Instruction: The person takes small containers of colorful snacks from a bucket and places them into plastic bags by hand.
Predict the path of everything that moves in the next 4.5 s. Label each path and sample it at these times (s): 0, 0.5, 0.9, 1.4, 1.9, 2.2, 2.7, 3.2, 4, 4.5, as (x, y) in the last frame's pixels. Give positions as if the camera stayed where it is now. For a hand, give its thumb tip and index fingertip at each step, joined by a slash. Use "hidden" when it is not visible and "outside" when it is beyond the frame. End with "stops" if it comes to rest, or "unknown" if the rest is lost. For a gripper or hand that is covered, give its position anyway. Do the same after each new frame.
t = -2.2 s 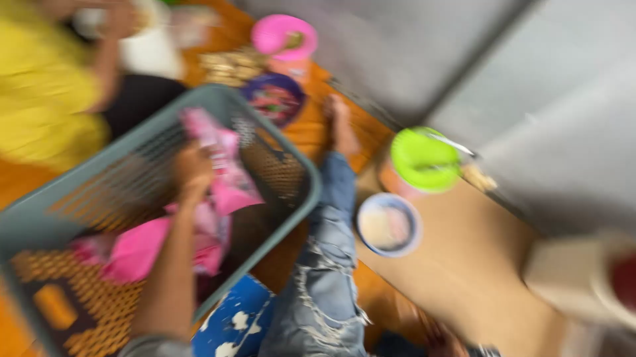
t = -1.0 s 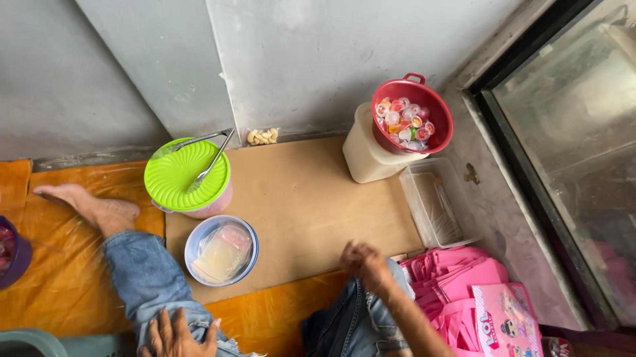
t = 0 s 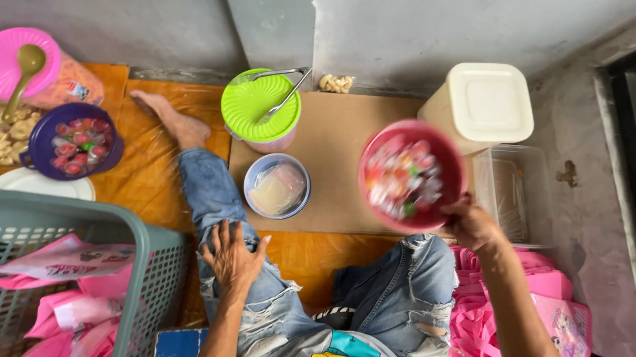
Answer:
red plastic bowl of jelly cups: (411, 178) (333, 252) stops
translucent round tub: (277, 185) (277, 185) (277, 185) (281, 187) (275, 181) (250, 178) (275, 200) hidden hidden hidden
blue bowl of plastic bags: (279, 189) (279, 189) (279, 189) (279, 189) (279, 189) (289, 189) (325, 154) (264, 191) (273, 203) (273, 203)
small clear plastic bag: hidden hidden hidden hidden hidden hidden hidden hidden (279, 201) (326, 251)
left hand: (267, 240)/(238, 225) (267, 244)/(240, 228) (269, 246)/(248, 227) (260, 201)/(244, 198) (246, 198)/(241, 198) (219, 197)/(209, 196) (238, 210)/(236, 202) (247, 196)/(236, 185) (270, 209)/(272, 200) (322, 258)/(285, 238)
right hand: (447, 212)/(455, 197) (356, 241)/(360, 233) (363, 243)/(377, 221) (364, 240)/(375, 223) (316, 190)/(319, 182) (314, 186)/(319, 184) (356, 163)/(359, 163) (285, 199)/(300, 181) (330, 243)/(333, 234) (340, 262)/(339, 266)

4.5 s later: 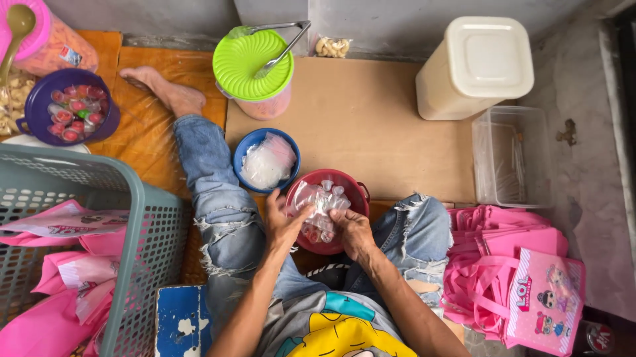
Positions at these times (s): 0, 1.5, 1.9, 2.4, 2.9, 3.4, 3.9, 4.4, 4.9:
small clear plastic bag: (318, 201) (288, 208) (293, 211) (286, 208) (286, 209) (291, 208) (293, 207) (298, 210) (283, 208)
left hand: (313, 206)/(278, 190) (294, 205)/(287, 205) (309, 209)/(299, 203) (304, 203)/(298, 199) (303, 205)/(299, 200) (310, 211)/(298, 201) (311, 209)/(302, 196) (277, 199)/(294, 196) (286, 201)/(281, 201)
right hand: (333, 212)/(332, 216) (341, 213)/(344, 206) (318, 215)/(318, 209) (332, 218)/(343, 217) (337, 212)/(335, 215) (329, 206)/(329, 209) (308, 217)/(311, 212) (314, 225)/(304, 227) (310, 233)/(315, 227)

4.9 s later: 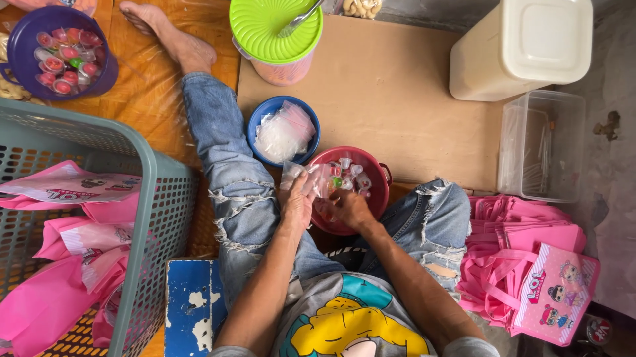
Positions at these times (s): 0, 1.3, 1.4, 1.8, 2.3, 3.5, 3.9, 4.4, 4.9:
small clear plastic bag: (303, 178) (302, 175) (302, 176) (308, 174) (314, 173) (342, 197) (343, 199) stops
left hand: (307, 171)/(301, 170) (321, 172)/(300, 164) (322, 173)/(301, 163) (327, 176)/(306, 164) (322, 174)/(313, 166) (338, 189)/(335, 197) (343, 189)/(339, 198) (346, 193)/(342, 198) (350, 198)/(346, 202)
right hand: (327, 205)/(332, 200) (332, 200)/(331, 178) (332, 201)/(332, 183) (347, 171)/(352, 175) (320, 189)/(323, 184) (355, 193)/(361, 183) (353, 195)/(362, 184) stops

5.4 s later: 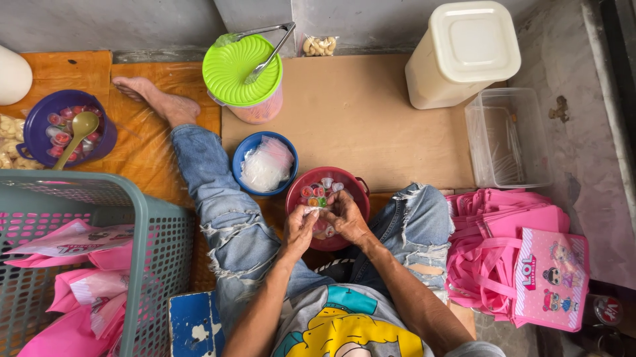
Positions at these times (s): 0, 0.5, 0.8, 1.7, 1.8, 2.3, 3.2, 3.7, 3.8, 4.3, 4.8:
small clear plastic bag: (321, 218) (323, 222) (321, 225) (319, 225) (318, 225) (318, 225) (316, 218) (391, 162) (416, 148) (409, 144) (409, 144)
left hand: (317, 211)/(318, 212) (316, 206)/(317, 211) (316, 209)/(317, 212) (314, 211)/(307, 205) (312, 211)/(303, 207) (315, 211)/(303, 204) (300, 203)/(292, 204) (301, 199)/(291, 198) (301, 199)/(293, 198) (276, 182)/(272, 180) (254, 168)/(245, 161)
right hand: (321, 216)/(328, 204) (332, 208)/(340, 199) (322, 212)/(325, 213) (321, 214)/(321, 215) (321, 215)/(320, 215) (325, 215)/(322, 214) (320, 215)/(322, 207) (409, 147)/(411, 149) (432, 137)/(432, 139) (389, 178)/(395, 167) (373, 177)/(382, 169)

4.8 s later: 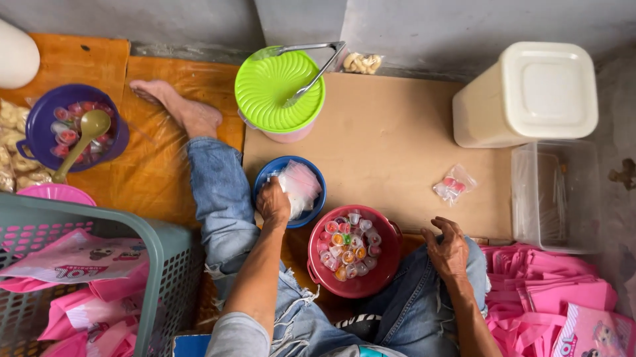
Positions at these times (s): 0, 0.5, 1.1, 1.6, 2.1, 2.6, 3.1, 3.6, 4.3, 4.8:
small clear plastic bag: hidden (294, 198) (364, 280) (360, 275) (323, 262) (317, 259) (310, 254) (321, 257) (310, 258) (314, 253)
left hand: (286, 193)/(277, 185) (300, 212)/(288, 189) (366, 281)/(356, 256) (374, 293)/(354, 266) (326, 257)/(321, 257) (324, 257)/(308, 252) (327, 253)/(312, 249) (344, 260)/(328, 251) (329, 254)/(314, 246) (336, 258)/(319, 247)
right hand: (422, 231)/(432, 222) (409, 233)/(419, 222) (370, 275)/(378, 264) (369, 272)/(368, 259) (342, 262)/(344, 253) (349, 261)/(347, 253) (349, 273)/(351, 258) (342, 268)/(344, 261) (327, 287)/(327, 273) (337, 266)/(345, 260)

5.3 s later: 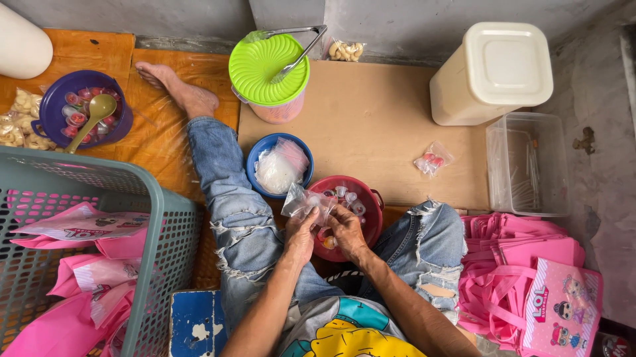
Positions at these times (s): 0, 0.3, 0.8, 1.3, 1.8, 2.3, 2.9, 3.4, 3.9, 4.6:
orange jelly cup: hidden hidden hidden hidden (334, 211) (313, 202) (306, 205) (308, 205) (307, 203) (310, 200)
left hand: (319, 208)/(312, 202) (319, 207)/(313, 200) (309, 202)/(303, 195) (316, 211)/(300, 201) (312, 206)/(295, 200) (324, 209)/(306, 198) stops
right hand: (324, 214)/(320, 211) (326, 214)/(320, 209) (333, 212)/(327, 207) (340, 227)/(340, 217) (345, 217)/(343, 208) (324, 212)/(322, 208) (318, 245)/(322, 240) (333, 209)/(346, 202) (323, 218)/(321, 210) (328, 216)/(324, 211)

